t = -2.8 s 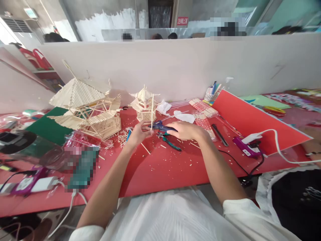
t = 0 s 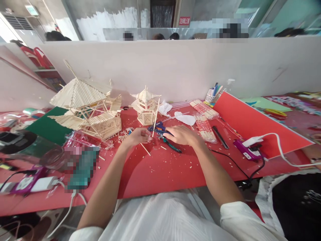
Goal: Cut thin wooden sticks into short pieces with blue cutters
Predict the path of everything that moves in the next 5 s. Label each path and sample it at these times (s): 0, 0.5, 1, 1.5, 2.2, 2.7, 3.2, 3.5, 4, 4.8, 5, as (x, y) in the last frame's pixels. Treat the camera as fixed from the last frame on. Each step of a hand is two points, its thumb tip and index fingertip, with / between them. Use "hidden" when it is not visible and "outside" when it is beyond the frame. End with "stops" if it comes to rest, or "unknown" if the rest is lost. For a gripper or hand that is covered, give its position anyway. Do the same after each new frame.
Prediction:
dark blue cutters: (160, 132) (159, 131) (155, 131) (153, 130) (151, 129) (152, 128) (156, 128) (159, 129) stops
thin wooden stick: (156, 118) (156, 118) (154, 114) (153, 113) (151, 110) (151, 108) (154, 109) (157, 110) (153, 110) (155, 109) (156, 110)
left hand: (153, 140)/(150, 136) (149, 137)/(153, 127) (152, 135)/(156, 127) (149, 133)/(154, 128) (146, 131)/(152, 126) (145, 130)/(151, 124) (147, 132)/(156, 126) (153, 133)/(160, 127) (150, 132)/(156, 126) stops
right hand: (164, 135)/(168, 136) (163, 134)/(167, 134) (159, 135)/(163, 132) (156, 134)/(161, 132) (157, 134)/(159, 130) (157, 131)/(157, 126) (160, 129)/(164, 126) stops

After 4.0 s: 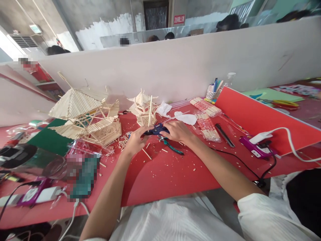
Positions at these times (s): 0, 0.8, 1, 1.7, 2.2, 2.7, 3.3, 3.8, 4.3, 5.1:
dark blue cutters: (156, 131) (158, 131) (158, 131) (159, 131) (158, 130) (159, 129) (180, 115) (177, 119) (178, 113) (162, 129)
thin wooden stick: (150, 112) (152, 112) (153, 113) (152, 113) (152, 113) (150, 113) (154, 114) (161, 120) (151, 111) (150, 112)
left hand: (148, 136)/(155, 129) (149, 136)/(156, 129) (149, 136)/(157, 129) (148, 137)/(156, 130) (149, 136)/(156, 129) (150, 135)/(155, 128) (156, 138)/(161, 133) (157, 143)/(167, 141) (154, 136)/(155, 126) (152, 134)/(151, 121)
right hand: (160, 131)/(165, 128) (161, 132)/(166, 129) (161, 131)/(166, 129) (161, 133)/(166, 128) (161, 132)/(166, 129) (163, 131)/(166, 127) (188, 111)/(170, 125) (183, 115)/(167, 125) (188, 110)/(173, 125) (165, 130)/(174, 135)

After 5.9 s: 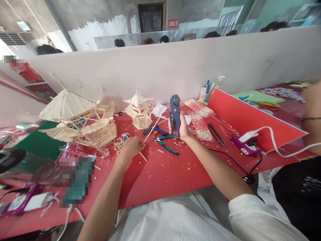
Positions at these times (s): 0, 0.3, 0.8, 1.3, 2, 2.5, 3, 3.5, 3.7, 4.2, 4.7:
dark blue cutters: (175, 114) (173, 117) (169, 120) (159, 124) (159, 126) (159, 126) (155, 130) (158, 126) stops
thin wooden stick: (152, 130) (153, 133) (149, 131) (149, 117) (154, 119) (154, 117) (156, 118) (156, 116) (157, 116) (153, 119) (153, 121)
left hand: (143, 144)/(142, 148) (144, 145)/(142, 148) (144, 144)/(143, 148) (152, 136)/(147, 141) (153, 138)/(150, 136) (153, 138)/(152, 138) (153, 139)/(152, 139) (153, 137)/(153, 137) (153, 138)/(153, 138) (156, 141)/(152, 141) (155, 141)/(152, 140)
right hand: (183, 111)/(173, 125) (180, 112)/(171, 127) (176, 114)/(166, 129) (151, 136)/(152, 135) (150, 134)/(151, 135) (152, 134)/(152, 134) (151, 136)/(152, 136) (152, 134)/(153, 134) (151, 134)/(152, 134) stops

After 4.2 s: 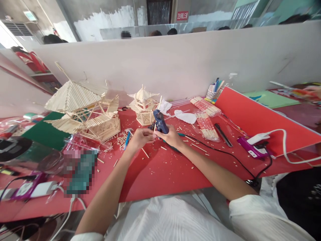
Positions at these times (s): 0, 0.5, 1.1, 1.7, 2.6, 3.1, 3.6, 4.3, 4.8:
dark blue cutters: (160, 123) (160, 123) (161, 123) (167, 121) (162, 131) (162, 131) (161, 131) (164, 127) (158, 132)
left hand: (160, 138)/(156, 137) (159, 138)/(155, 137) (159, 138)/(156, 137) (155, 134)/(152, 134) (156, 134)/(149, 129) (156, 135)/(149, 129) (156, 136)/(149, 129) (151, 142)/(150, 139) (154, 135)/(158, 127)
right hand: (155, 132)/(156, 132) (155, 133)/(157, 132) (155, 132)/(157, 131) (167, 126)/(169, 130) (163, 135)/(170, 136) (162, 135)/(170, 135) (162, 135)/(168, 135) (165, 130)/(172, 131) (160, 136)/(166, 133)

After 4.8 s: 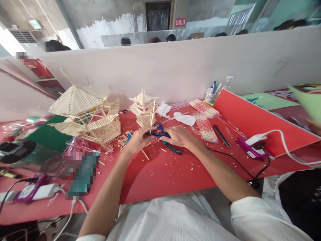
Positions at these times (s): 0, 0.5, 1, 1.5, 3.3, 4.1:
dark blue cutters: (157, 134) (156, 134) (162, 132) (169, 129) (156, 144) (159, 138)
thin wooden stick: (152, 116) (152, 117) (153, 121) (155, 123) (155, 151) (157, 145)
left hand: (153, 137)/(157, 129) (154, 138)/(157, 131) (153, 139)/(157, 134) (146, 138)/(155, 136) (146, 147)/(150, 145) (145, 142)/(150, 141)
right hand: (160, 138)/(165, 134) (159, 136)/(164, 134) (164, 134)/(170, 133) (171, 135)/(173, 131) (167, 142)/(161, 141) (170, 136)/(163, 134)

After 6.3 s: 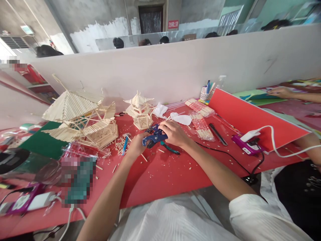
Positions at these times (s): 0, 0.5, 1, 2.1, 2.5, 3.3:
dark blue cutters: (155, 138) (155, 139) (157, 137) (167, 118) (168, 118) (165, 120)
thin wooden stick: (162, 125) (160, 125) (158, 125) (154, 124) (158, 125) (157, 124)
right hand: (164, 131)/(158, 130) (164, 133)/(157, 131) (163, 135)/(157, 131) (156, 129)/(158, 127) (155, 130)/(159, 128) (155, 131)/(156, 129)

